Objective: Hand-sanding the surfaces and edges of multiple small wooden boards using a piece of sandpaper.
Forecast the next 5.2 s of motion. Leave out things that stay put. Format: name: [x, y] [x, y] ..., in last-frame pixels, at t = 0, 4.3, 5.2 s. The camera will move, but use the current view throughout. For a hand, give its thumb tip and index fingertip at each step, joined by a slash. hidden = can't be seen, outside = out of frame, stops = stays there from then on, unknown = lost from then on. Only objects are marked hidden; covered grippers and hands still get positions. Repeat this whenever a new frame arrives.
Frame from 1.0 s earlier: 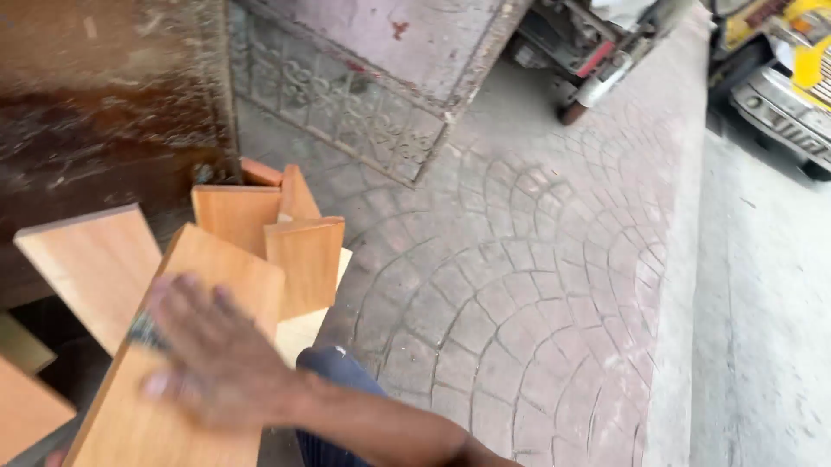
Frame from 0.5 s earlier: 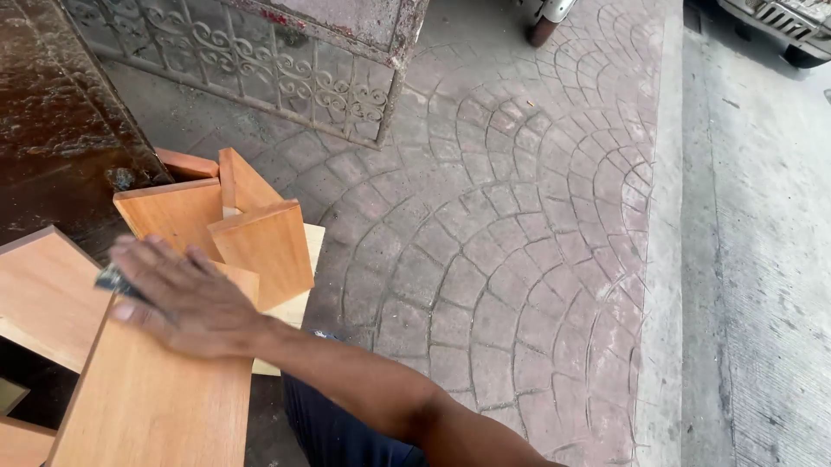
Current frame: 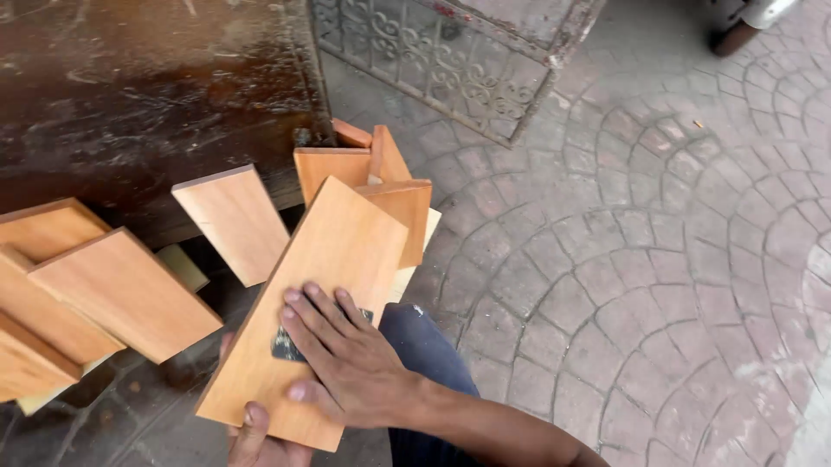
small rectangular wooden board: [309, 311] [166, 405] [227, 361]
dark piece of sandpaper: [305, 337] hidden [269, 240]
left hand: [246, 416]/[225, 348] [187, 438]/[149, 360] outside/[147, 395]
right hand: [303, 355]/[300, 284] outside [258, 265]/[265, 194]

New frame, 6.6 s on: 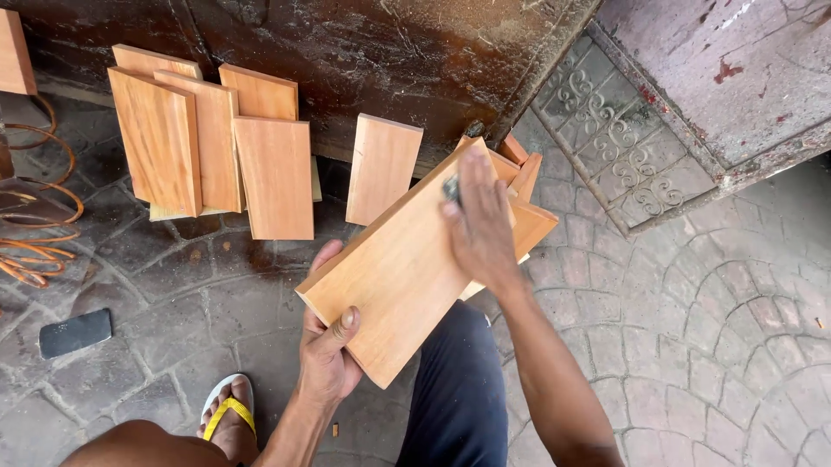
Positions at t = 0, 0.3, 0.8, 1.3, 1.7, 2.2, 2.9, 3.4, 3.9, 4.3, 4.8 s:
small rectangular wooden board: [405, 262] [426, 275] [459, 317] [467, 336] [501, 329] [486, 338] [515, 332] [504, 332] [486, 335] [487, 331] [495, 326]
dark piece of sandpaper: [453, 191] [461, 200] [574, 274] [521, 305] [477, 358] [533, 313] [483, 351] [451, 373] [503, 343] [493, 347] [491, 356]
left hand: [354, 313]/[337, 243] [403, 329]/[387, 275] [423, 355]/[427, 313] [440, 368]/[445, 333] [452, 374]/[458, 330] [450, 374]/[456, 336] [449, 381]/[480, 335] [435, 382]/[460, 349] [471, 387]/[459, 339] [457, 383]/[464, 348] [460, 376]/[466, 344]
right hand: [450, 204]/[466, 152] [456, 215]/[477, 157] [564, 276]/[551, 263] [543, 329]/[524, 285] [488, 375]/[477, 327] [553, 343]/[541, 293] [502, 378]/[492, 325] [475, 389]/[453, 344] [502, 384]/[492, 339] [500, 406]/[485, 356] [481, 405]/[472, 362]

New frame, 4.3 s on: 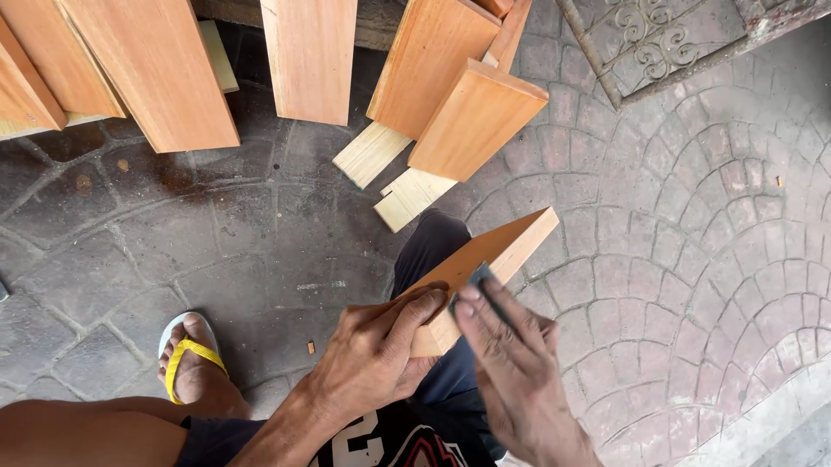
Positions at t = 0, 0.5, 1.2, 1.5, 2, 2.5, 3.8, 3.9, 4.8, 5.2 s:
small rectangular wooden board: [470, 270] [479, 262] [468, 276] [467, 272] [474, 270] [453, 286] [467, 258] [468, 262] [439, 248] [432, 256]
dark piece of sandpaper: [478, 288] [476, 303] [541, 219] [508, 235] [533, 214] [482, 269] [464, 283] [419, 336] [496, 224] [586, 188]
left hand: [434, 337]/[441, 295] [437, 327]/[443, 289] [430, 327]/[420, 281] [427, 323]/[415, 281] [439, 320]/[431, 278] [406, 322]/[427, 266] [407, 313]/[398, 250] [385, 311]/[394, 255] [369, 293]/[375, 276] [300, 282]/[282, 234]
right hand: [485, 350]/[470, 309] [464, 358]/[453, 318] [550, 272]/[554, 209] [519, 283]/[516, 228] [550, 262]/[539, 210] [519, 309]/[486, 260] [503, 335]/[487, 289] [419, 418]/[408, 342] [489, 250]/[486, 220] [574, 275]/[575, 229]

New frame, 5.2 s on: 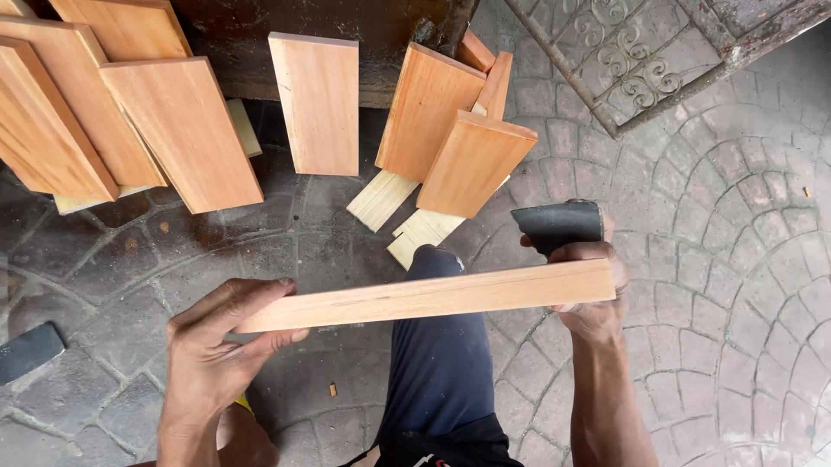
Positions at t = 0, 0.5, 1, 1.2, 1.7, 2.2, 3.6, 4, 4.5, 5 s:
small rectangular wooden board: [422, 298] [388, 298] [436, 316] [484, 315] [503, 309] [488, 310] [509, 273] [496, 294] [502, 271] [483, 303]
dark piece of sandpaper: [558, 224] [508, 256] [590, 279] [631, 300] [574, 261] [540, 288] [464, 346] [549, 310] [496, 320] [533, 290]
left hand: [307, 331]/[289, 289] [354, 318]/[353, 291] [388, 340]/[396, 316] [456, 351]/[435, 317] [476, 334]/[493, 291] [477, 334]/[472, 286] [469, 338]/[470, 295] [482, 337]/[476, 286] [460, 332]/[469, 283] [474, 343]/[473, 292]
right hand: [556, 307]/[554, 262] [529, 302]/[575, 217] [590, 282]/[587, 239] [635, 314]/[643, 256] [585, 288]/[573, 233] [549, 314]/[527, 269] [476, 367]/[439, 338] [512, 370]/[504, 323] [471, 362]/[452, 351] [514, 342]/[498, 298]

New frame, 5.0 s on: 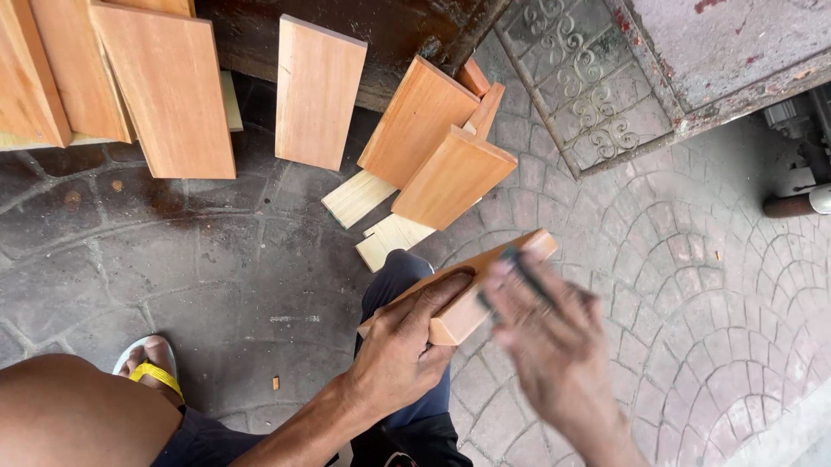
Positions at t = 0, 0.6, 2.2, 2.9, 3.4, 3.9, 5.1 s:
small rectangular wooden board: [467, 288] [470, 297] [470, 271] [465, 292] [431, 276] [290, 237] [445, 290]
dark piece of sandpaper: [517, 280] [564, 249] [481, 311] [573, 221] [502, 289] [396, 242] [396, 328]
left hand: [452, 325]/[462, 276] [464, 337]/[470, 288] [432, 318]/[410, 250] [443, 326]/[444, 279] [420, 310]/[415, 263] [180, 226]/[177, 213] [378, 331]/[385, 308]
right hand: [492, 327]/[485, 283] [549, 290]/[542, 252] [554, 310]/[558, 251] [595, 261]/[587, 206] [514, 315]/[484, 278] [400, 278]/[397, 205] [415, 349]/[395, 308]

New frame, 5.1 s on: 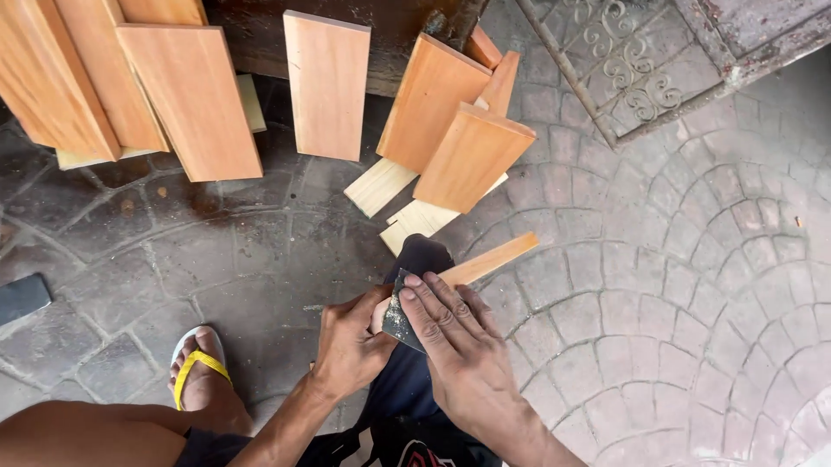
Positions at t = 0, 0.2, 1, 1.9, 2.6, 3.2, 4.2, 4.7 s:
small rectangular wooden board: [461, 275] [451, 286] [448, 279] [391, 300] [401, 289] [394, 299] [441, 276] [341, 274]
dark piece of sandpaper: [409, 314] [496, 254] [524, 238] [469, 242] [378, 290] [472, 247] [559, 258] [358, 374]
left hand: [396, 319]/[401, 296] [420, 315]/[413, 291] [407, 314]/[402, 286] [342, 290]/[340, 289] [338, 291]/[333, 287] [342, 287]/[339, 286] [353, 267]/[340, 242] [283, 207]/[361, 210]
right hand: [430, 334]/[405, 294] [515, 286]/[499, 239] [537, 267]/[534, 226] [460, 252]/[478, 234] [379, 307]/[391, 259] [456, 276]/[475, 243] [545, 278]/[549, 253] [380, 398]/[361, 375]

